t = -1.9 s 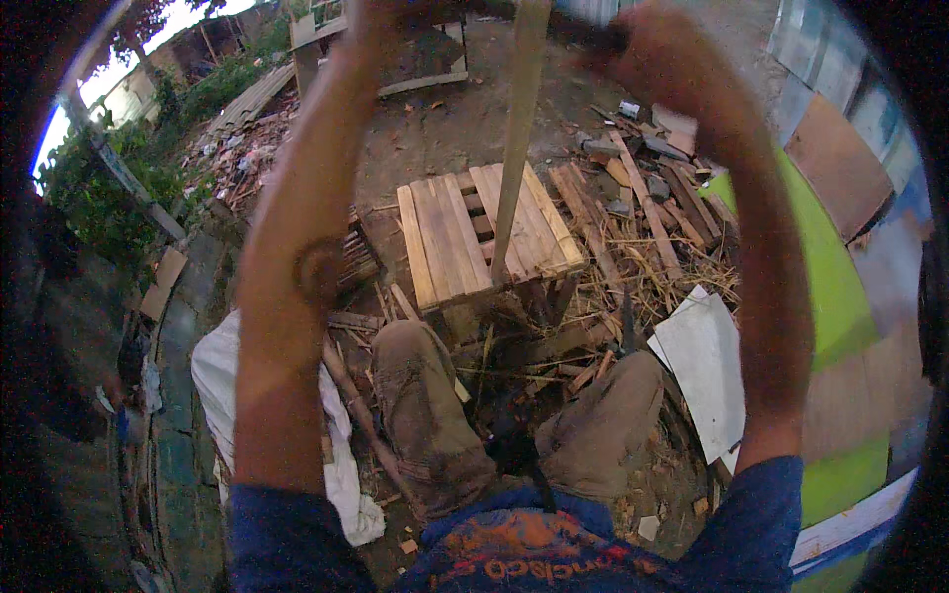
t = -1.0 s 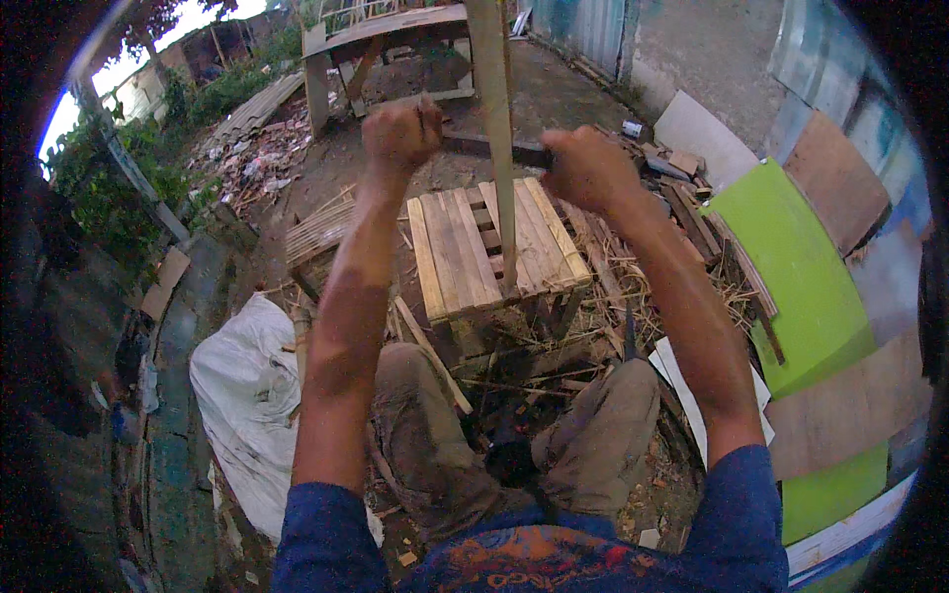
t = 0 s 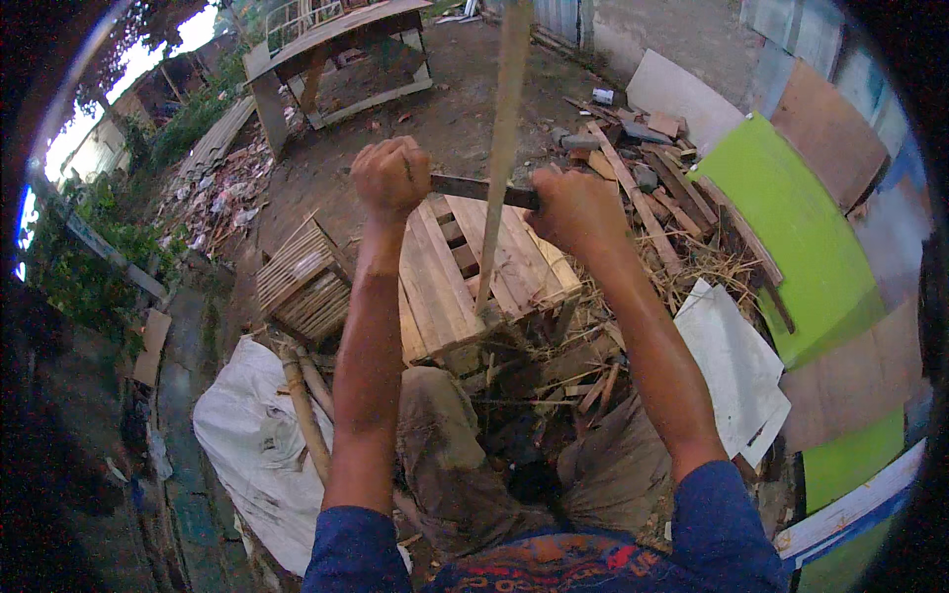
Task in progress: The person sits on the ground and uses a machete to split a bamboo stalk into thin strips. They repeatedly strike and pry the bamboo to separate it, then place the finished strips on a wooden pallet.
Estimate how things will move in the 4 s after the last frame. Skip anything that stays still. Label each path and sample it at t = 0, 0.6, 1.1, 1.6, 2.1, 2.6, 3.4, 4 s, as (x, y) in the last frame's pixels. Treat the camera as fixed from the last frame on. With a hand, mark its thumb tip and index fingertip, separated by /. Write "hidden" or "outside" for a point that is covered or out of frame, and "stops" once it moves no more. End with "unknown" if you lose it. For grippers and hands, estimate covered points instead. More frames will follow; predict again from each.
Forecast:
machete with wooden handle: (486, 190) (472, 219) (517, 245) (522, 258) (514, 254) (495, 250) (479, 287) (496, 304)
flat bamboo slat: (504, 133) (447, 142) (528, 163) (509, 174) (536, 158) (553, 154) (400, 198) (346, 238)
left hand: (410, 141)/(409, 155) (396, 168)/(393, 173) (378, 280)/(363, 273) (394, 282)/(376, 276) (377, 276)/(368, 272) (355, 225)/(364, 203) (417, 178)/(417, 182) (328, 230)/(341, 216)
right hand: (535, 214)/(547, 197) (502, 257)/(525, 249) (529, 275)/(546, 272) (525, 276)/(547, 287) (516, 286)/(536, 298) (513, 301)/(530, 304) (488, 324)/(502, 322) (498, 355)/(516, 351)

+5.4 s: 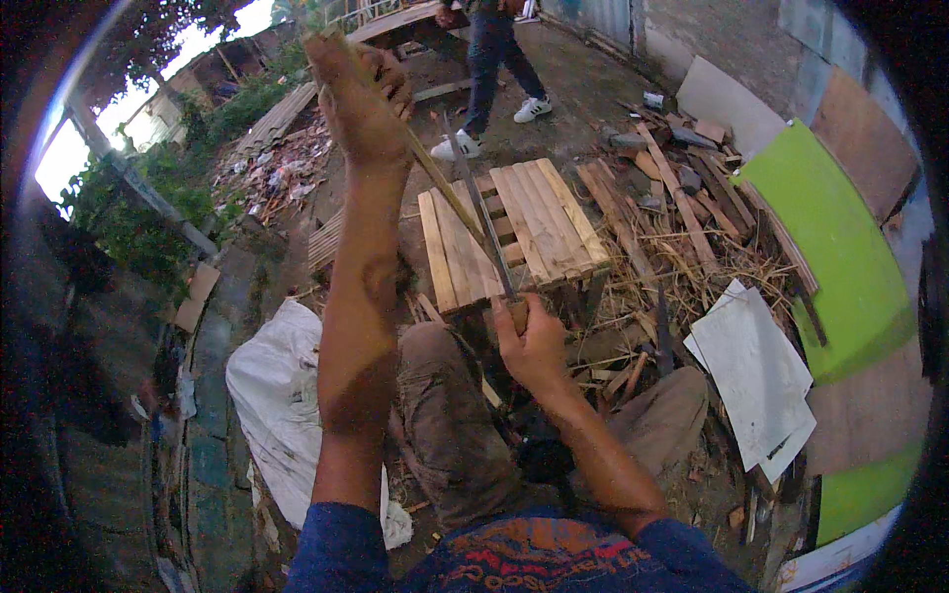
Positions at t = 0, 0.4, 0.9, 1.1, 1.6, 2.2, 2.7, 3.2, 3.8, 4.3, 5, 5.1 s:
machete with wooden handle: (483, 219) (505, 205) (497, 200) (503, 203) (504, 196) (519, 240) (518, 209) (528, 264) (523, 274) (531, 295) (532, 282) (530, 271)
flat bamboo slat: (415, 148) (457, 155) (461, 160) (473, 157) (462, 162) (486, 167) (480, 176) (496, 178) (441, 168) (406, 194) (426, 189) (422, 182)
left hand: (308, 57)/(378, 60) (377, 27)/(413, 61) (350, 24)/(396, 72) (358, 20)/(404, 66) (366, 23)/(406, 70) (388, 11)/(438, 48) (392, 12)/(436, 65) (432, 24)/(451, 62) (314, 67)/(391, 91) (223, 140)/(319, 142) (255, 115)/(342, 116) (260, 101)/(344, 109)
right hand: (497, 305)/(512, 301) (515, 291)/(532, 287) (510, 284)/(526, 281) (511, 278)/(527, 277) (519, 281)/(538, 276) (530, 299)/(546, 300) (531, 303)/(547, 305) (537, 317)/(554, 323) (532, 325)/(546, 339) (532, 339)/(548, 345) (534, 326)/(548, 342) (534, 321)/(547, 334)

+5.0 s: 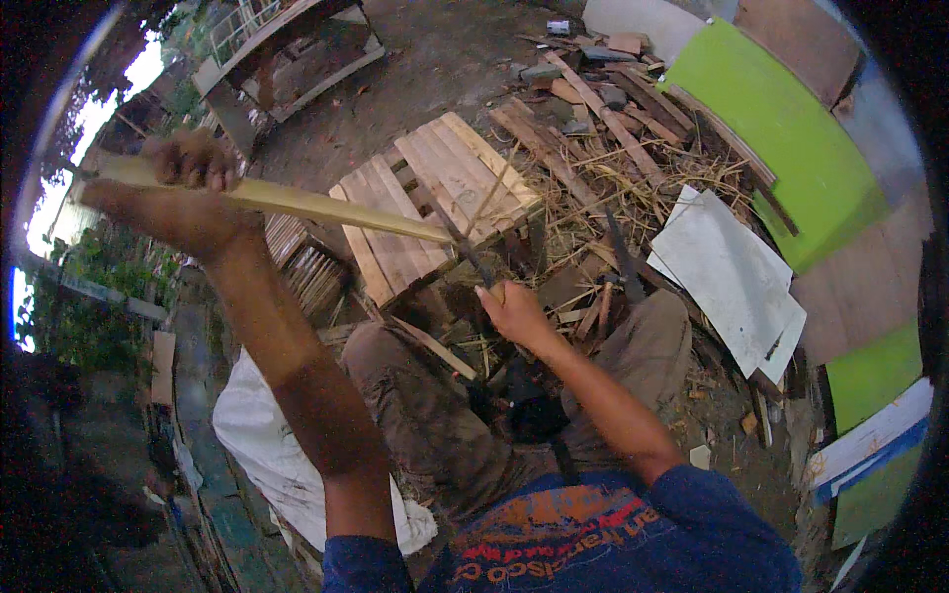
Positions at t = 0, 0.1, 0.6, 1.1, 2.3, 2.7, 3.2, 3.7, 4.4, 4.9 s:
machete with wooden handle: (466, 248) (458, 237) (462, 245) (461, 205) (475, 257) (485, 270) (382, 224) (401, 317) (428, 290) (463, 260)
flat bamboo slat: (289, 202) (284, 195) (283, 167) (296, 160) (282, 187) (290, 182) (296, 285) (333, 373) (310, 357) (280, 326)
left hand: (94, 214)/(181, 162) (94, 197)/(183, 154) (107, 142)/(202, 127) (120, 127)/(224, 107) (86, 184)/(204, 141) (73, 189)/(192, 147) (131, 442)/(171, 323) (242, 547)/(245, 452) (222, 548)/(219, 434) (162, 480)/(193, 378)
right hand: (481, 293)/(501, 305) (478, 289)/(495, 298) (478, 293)/(496, 299) (475, 274)/(494, 277) (491, 306)/(506, 306) (489, 301)/(506, 301) (431, 322)/(446, 299) (448, 352)/(454, 321) (464, 330)/(481, 320) (481, 307)/(492, 296)

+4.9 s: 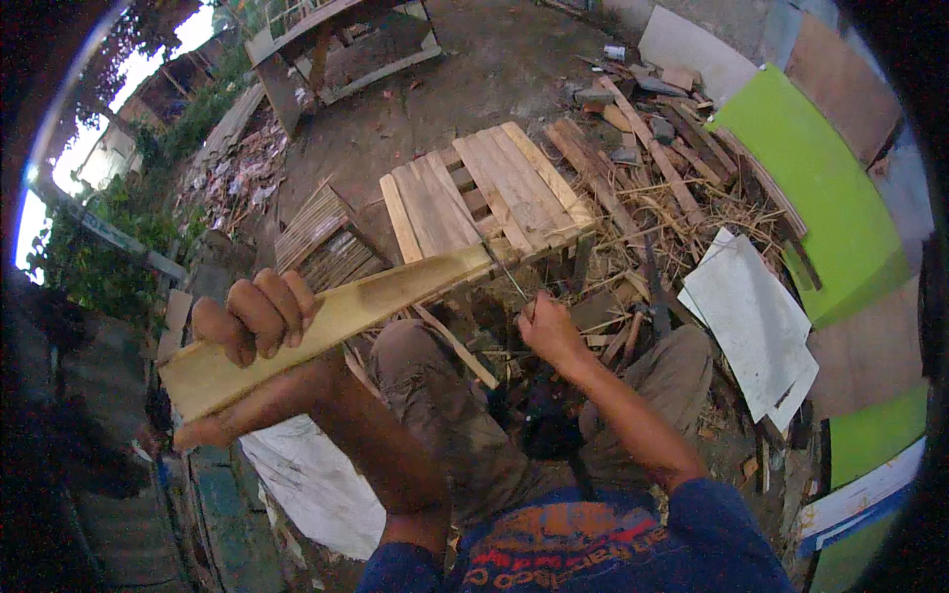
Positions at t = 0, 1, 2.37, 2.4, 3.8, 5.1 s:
machete with wooden handle: (504, 271) (515, 282) (567, 254) (581, 254) (607, 242) (513, 163)
flat bamboo slat: (341, 311) hidden hidden hidden (413, 189) (373, 125)
right hand: (516, 320)/(528, 311) (519, 327)/(534, 318) (532, 316)/(535, 319) (540, 310)/(537, 315) (585, 322)/(591, 335) (527, 287)/(528, 267)

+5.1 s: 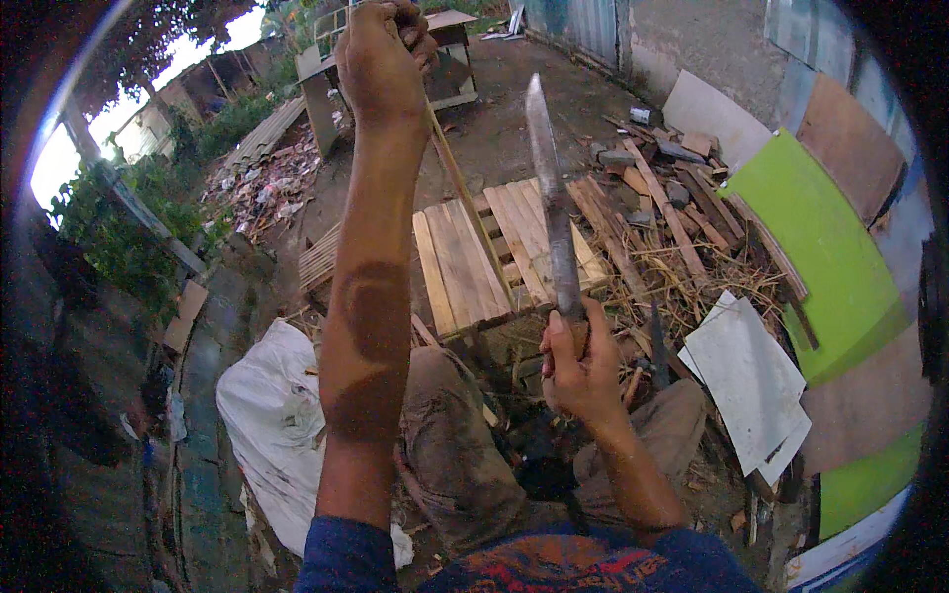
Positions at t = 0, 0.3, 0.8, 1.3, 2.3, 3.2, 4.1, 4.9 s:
machete with wooden handle: (555, 215) (572, 238) (505, 187) (498, 198) (509, 227) (517, 245) (484, 238) (483, 301)
flat bamboo slat: (449, 163) (464, 167) (465, 173) (476, 184) (482, 213) (488, 198) (443, 162) (424, 219)
left hand: (369, 2)/(399, 20) (367, 3)/(403, 7) (393, 15)/(418, 29) (405, 37)/(408, 33) (411, 30)/(421, 38) (421, 19)/(426, 37) (344, 99)/(411, 108) (301, 132)/(360, 151)
right hand: (554, 323)/(556, 308) (564, 342)/(561, 323) (516, 298)/(529, 275) (500, 261)/(514, 236) (512, 280)/(526, 260) (515, 280)/(527, 265) (503, 306)/(515, 288) (502, 340)/(511, 331)

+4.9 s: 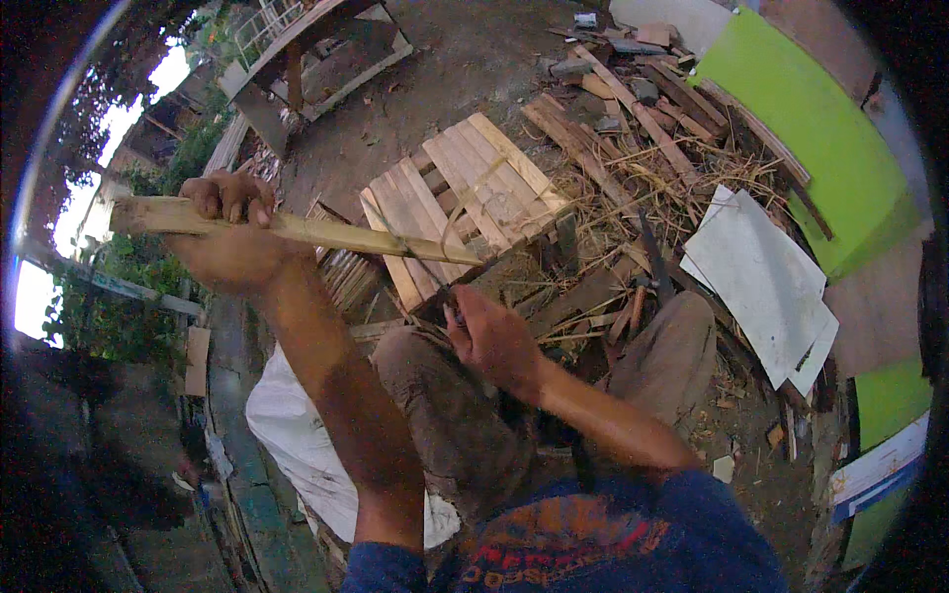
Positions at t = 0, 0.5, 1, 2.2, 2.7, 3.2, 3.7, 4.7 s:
machete with wooden handle: (430, 270) (460, 263) (481, 271) (291, 268) (377, 284) (431, 238) (481, 262) (532, 260)
flat bamboo slat: (304, 230) (303, 250) (304, 252) (266, 319) (277, 344) (255, 280) (285, 234) (300, 290)
left hand: (158, 216)/(212, 201) (156, 250)/(200, 240) (153, 250)/(201, 234) (111, 349)/(169, 333) (125, 398)/(172, 383) (100, 295)/(164, 284) (107, 218)/(168, 213) (131, 320)/(166, 305)
right hand: (460, 306)/(469, 292) (476, 314)/(482, 297) (491, 304)/(500, 292) (388, 352)/(391, 319) (440, 341)/(444, 317) (478, 308)/(480, 290) (496, 307)/(505, 294) (531, 306)/(540, 303)

